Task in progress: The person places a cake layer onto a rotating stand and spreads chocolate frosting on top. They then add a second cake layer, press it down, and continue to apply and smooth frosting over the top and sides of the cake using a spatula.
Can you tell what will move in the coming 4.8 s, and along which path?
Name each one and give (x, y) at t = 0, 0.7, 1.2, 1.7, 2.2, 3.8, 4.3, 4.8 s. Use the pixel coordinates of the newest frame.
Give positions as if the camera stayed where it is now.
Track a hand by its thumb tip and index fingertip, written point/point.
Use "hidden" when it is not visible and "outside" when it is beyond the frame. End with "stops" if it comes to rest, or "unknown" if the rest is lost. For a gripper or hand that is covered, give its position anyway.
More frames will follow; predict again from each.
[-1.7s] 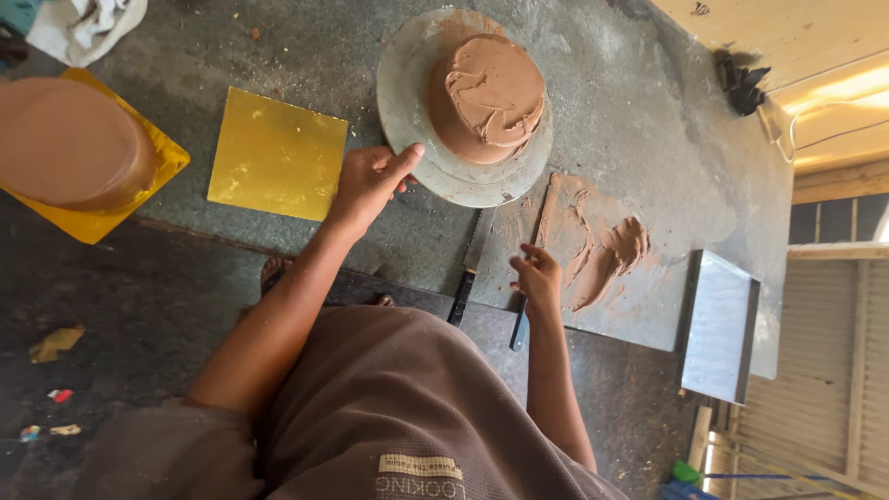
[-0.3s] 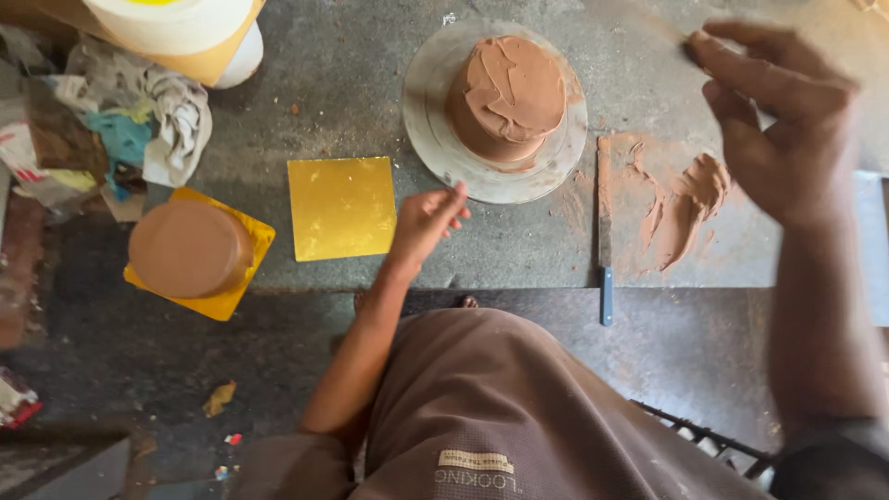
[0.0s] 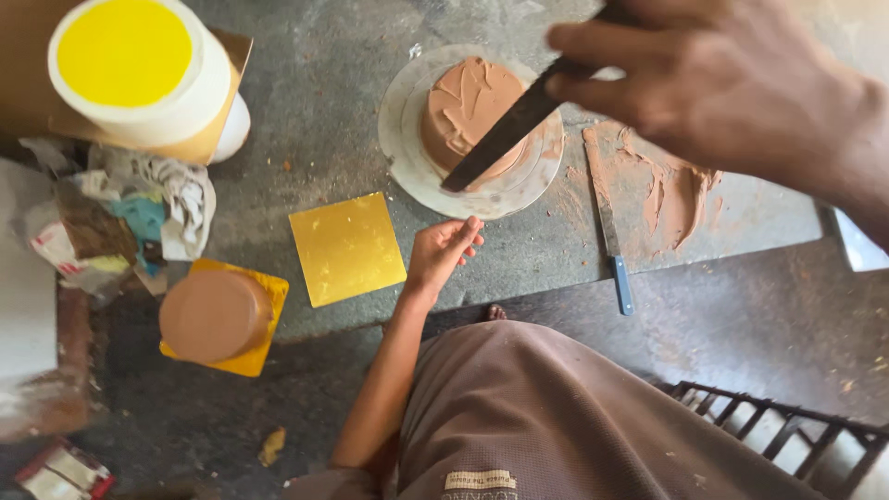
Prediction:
round metal cake turntable: (471, 132) (472, 144) (474, 142) (467, 143) (464, 152) (476, 163) (434, 147) (424, 134)
tall chocolate-frosted cake: (475, 117) (465, 123) (470, 126) (459, 123) (453, 132) (478, 146) (433, 135) (421, 121)
black-handled serrated knife: (535, 106) (552, 18) (570, 6) (580, 9) (582, 17) hidden (689, 326) (661, 284)
left hand: (473, 223)/(482, 232) (380, 172)/(394, 185) (414, 178)/(413, 191) (385, 166)/(392, 176) (373, 157)/(381, 163) (404, 193)/(401, 201) (431, 222)/(433, 216) (420, 211)/(436, 214)
right hand: (622, 84)/(583, 80) (596, 105)/(610, 95) (615, 110)/(622, 96) (619, 119)/(625, 101) (622, 121)/(626, 100) unknown

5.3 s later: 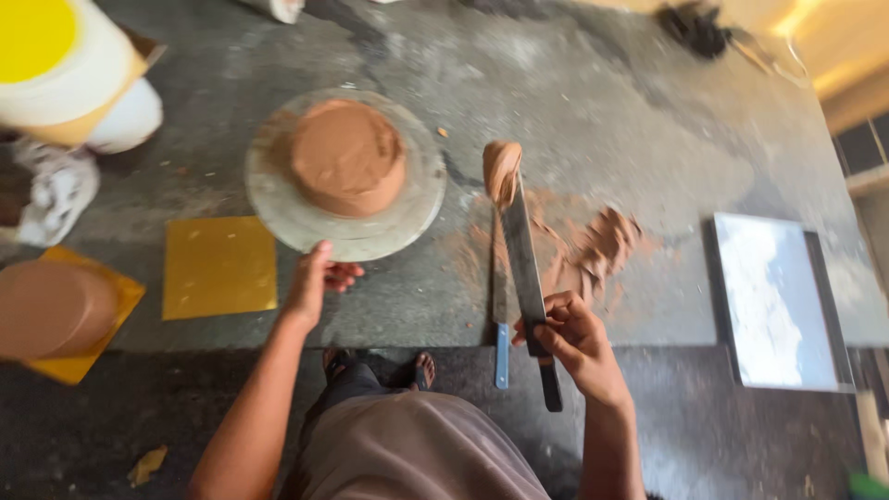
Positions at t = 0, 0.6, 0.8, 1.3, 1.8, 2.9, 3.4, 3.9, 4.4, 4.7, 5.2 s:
round metal cake turntable: (344, 176) (398, 176) (410, 178) (431, 176) (423, 176) (438, 194) (441, 201) (440, 197) (438, 198) stops
tall chocolate-frosted cake: (347, 157) (409, 157) (421, 160) (444, 156) (438, 159) (449, 177) (447, 188) (450, 185) (443, 186) stops
black-handled serrated knife: (525, 275) (536, 186) (517, 128) (430, 102) (392, 82) (460, 99) (456, 89) (459, 108) (443, 97) (441, 100) (463, 131)
left hand: (324, 242)/(352, 261) (397, 249)/(407, 263) (405, 251)/(415, 262) (412, 245)/(428, 243) (411, 232)/(420, 245) (376, 212)/(382, 242) (401, 252)/(413, 281) (386, 227)/(387, 261) (389, 245)/(404, 278) (375, 221)/(385, 252) (396, 264)/(405, 282)
right hand: (538, 323)/(540, 307) (558, 213)/(544, 190) (566, 149)/(537, 131) (464, 124)/(418, 117) (407, 126)/(378, 114) (442, 170)/(426, 145) (447, 160)/(430, 140) (453, 179)/(458, 157) (441, 167)/(443, 145) (438, 168)/(443, 149) (465, 196)/(467, 175)

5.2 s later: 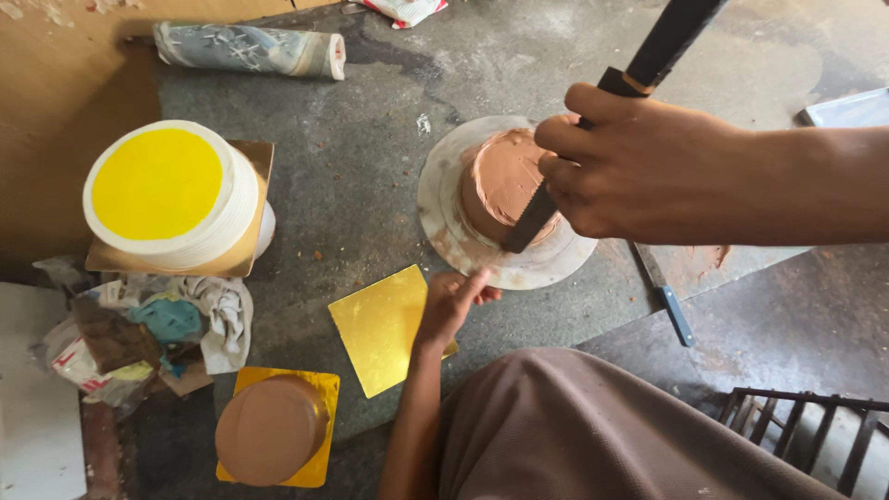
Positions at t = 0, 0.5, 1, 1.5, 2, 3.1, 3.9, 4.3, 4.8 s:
round metal cake turntable: (508, 204) (516, 196) (509, 208) (493, 207) (496, 204) (474, 220) (481, 219) (488, 216) (492, 221)
tall chocolate-frosted cake: (511, 186) (514, 188) (498, 197) (485, 196) (489, 187) (468, 205) (475, 205) (484, 207) (489, 209)
black-handled serrated knife: (590, 128) (542, 104) (563, 128) (552, 135) (561, 133) (541, 149) (566, 154) (575, 157) (588, 163)
left hand: (486, 274)/(495, 289) (516, 273)/(525, 278) (450, 259)/(467, 278) (429, 250)/(444, 254) (451, 261)/(462, 260) (395, 240)/(396, 231) (411, 249)/(410, 259) (425, 269)/(427, 274) (403, 243)/(410, 243)
right hand: (607, 194)/(605, 172) (581, 163)/(581, 136) (610, 207)/(614, 198) (612, 209)/(617, 196) (624, 216)/(638, 202) (600, 226)/(612, 208) (630, 230)/(640, 210) (645, 235)/(658, 212) (646, 239)/(655, 210)

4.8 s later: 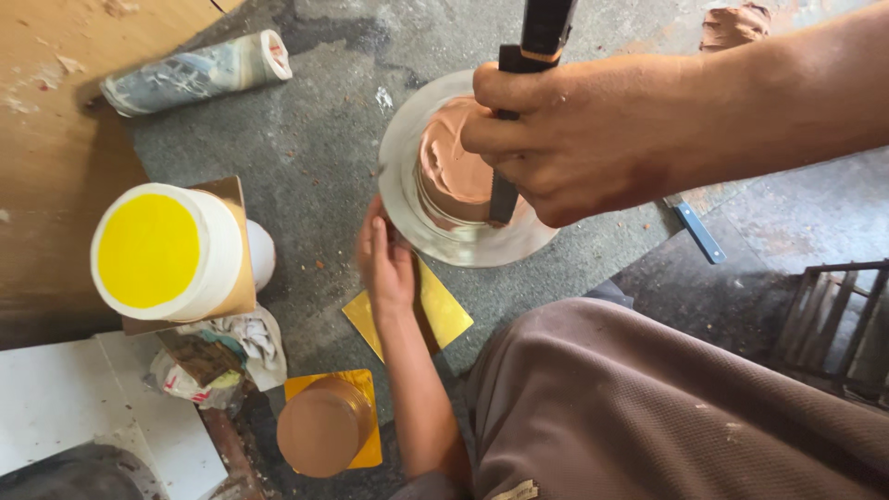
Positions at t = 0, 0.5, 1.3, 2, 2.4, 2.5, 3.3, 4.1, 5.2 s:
round metal cake turntable: (472, 169) (479, 175) (459, 163) (428, 133) (434, 147) (438, 143) (456, 144) (438, 173) (435, 192)
tall chocolate-frosted cake: (465, 158) (475, 161) (458, 150) (426, 119) (426, 134) (427, 131) (441, 135) (432, 161) (433, 175)
black-handled serrated knife: (525, 81) (580, 44) (727, 221) (519, 203) stops
blue-handled icing spatula: (675, 203) (675, 203) (675, 203) (619, 122) (654, 150) (676, 138) outside (655, 223) (704, 201)
left hand: (389, 225)/(399, 221) (387, 220)/(402, 236) (381, 210)/(395, 198) (387, 197)/(402, 211) (424, 201)/(439, 212) (443, 198)/(458, 216) (476, 194)/(477, 200) (462, 221)/(483, 233) (458, 236)/(472, 236)
right hand: (581, 164)/(578, 129) (658, 90)/(639, 73) (768, 289)/(760, 246) (641, 218)/(631, 177) (627, 216)/(624, 191) (611, 226)/(617, 194) (714, 164)/(714, 151) (660, 209)/(649, 176) (741, 164)/(726, 147)

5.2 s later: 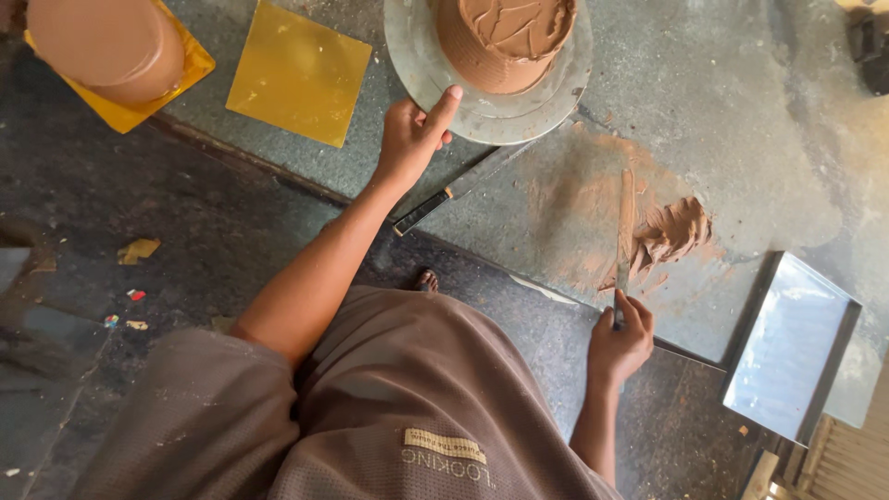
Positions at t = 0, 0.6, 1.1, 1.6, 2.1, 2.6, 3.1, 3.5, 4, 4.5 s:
round metal cake turntable: (488, 44) (491, 54) (494, 70) (491, 67) (493, 70) (506, 63) (535, 54) (542, 74) (550, 66) (552, 76)
tall chocolate-frosted cake: (504, 31) (502, 45) (503, 63) (501, 60) (502, 66) (513, 61) (544, 38) (552, 59) (560, 50) (563, 65)
blue-handled icing spatula: (622, 264) (568, 267) (555, 268) (542, 264) (547, 261) (569, 277) (539, 267) (554, 288) (643, 228) (643, 165)
left hand: (455, 93)/(455, 116) (450, 96)/(447, 119) (454, 100)/(451, 127) (457, 100)/(455, 124) (463, 106)/(458, 132) (484, 114)/(473, 149) (517, 134)/(506, 147) (517, 142)/(507, 159) (477, 104)/(471, 134) (468, 93)/(463, 132)
right hand: (610, 310)/(617, 291) (555, 307)/(558, 292) (544, 310)/(546, 293) (534, 292)/(540, 288) (545, 289)/(552, 283) (562, 315)/(583, 293) (543, 314)/(556, 291) (558, 320)/(561, 306) (644, 290)/(654, 270) (657, 221)/(663, 190)

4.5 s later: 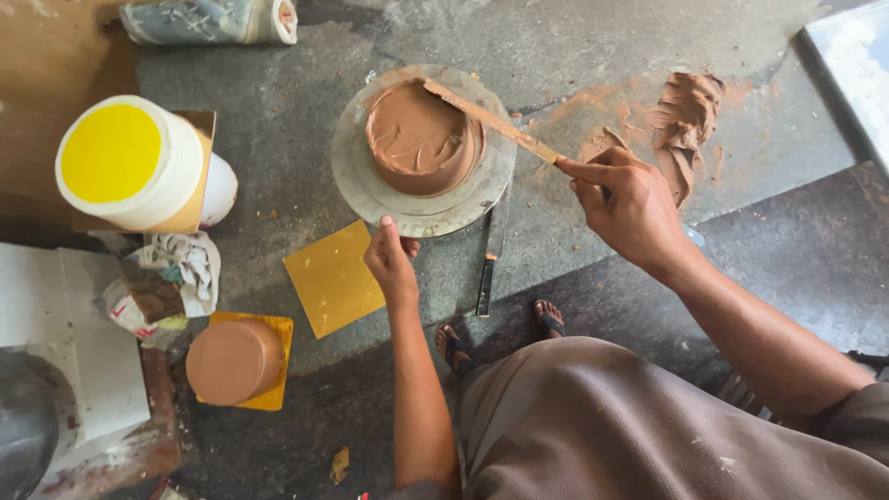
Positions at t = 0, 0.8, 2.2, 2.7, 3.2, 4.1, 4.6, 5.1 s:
round metal cake turntable: (424, 150) (416, 142) (412, 150) (436, 158) (427, 160) (433, 158) (424, 169) (430, 162)
tall chocolate-frosted cake: (422, 136) (408, 130) (407, 137) (434, 144) (427, 151) (432, 141) (428, 159) (431, 145)
blue-handled icing spatula: (535, 146) (592, 191) (574, 177) (528, 140) (617, 176) (524, 151) (615, 229) (562, 164)
left hand: (385, 221)/(410, 239) (402, 224)/(412, 240) (412, 230)/(425, 250) (410, 231)/(426, 251) (392, 231)/(407, 244) (412, 227)/(430, 244) (373, 232)/(400, 244) (395, 227)/(413, 240)
right hand: (576, 185)/(556, 162) (604, 242)/(604, 234) (589, 225)/(589, 200) (557, 178)/(547, 148) (622, 231)/(626, 211) (549, 185)/(544, 153) (612, 252)/(614, 235) (586, 212)/(586, 178)

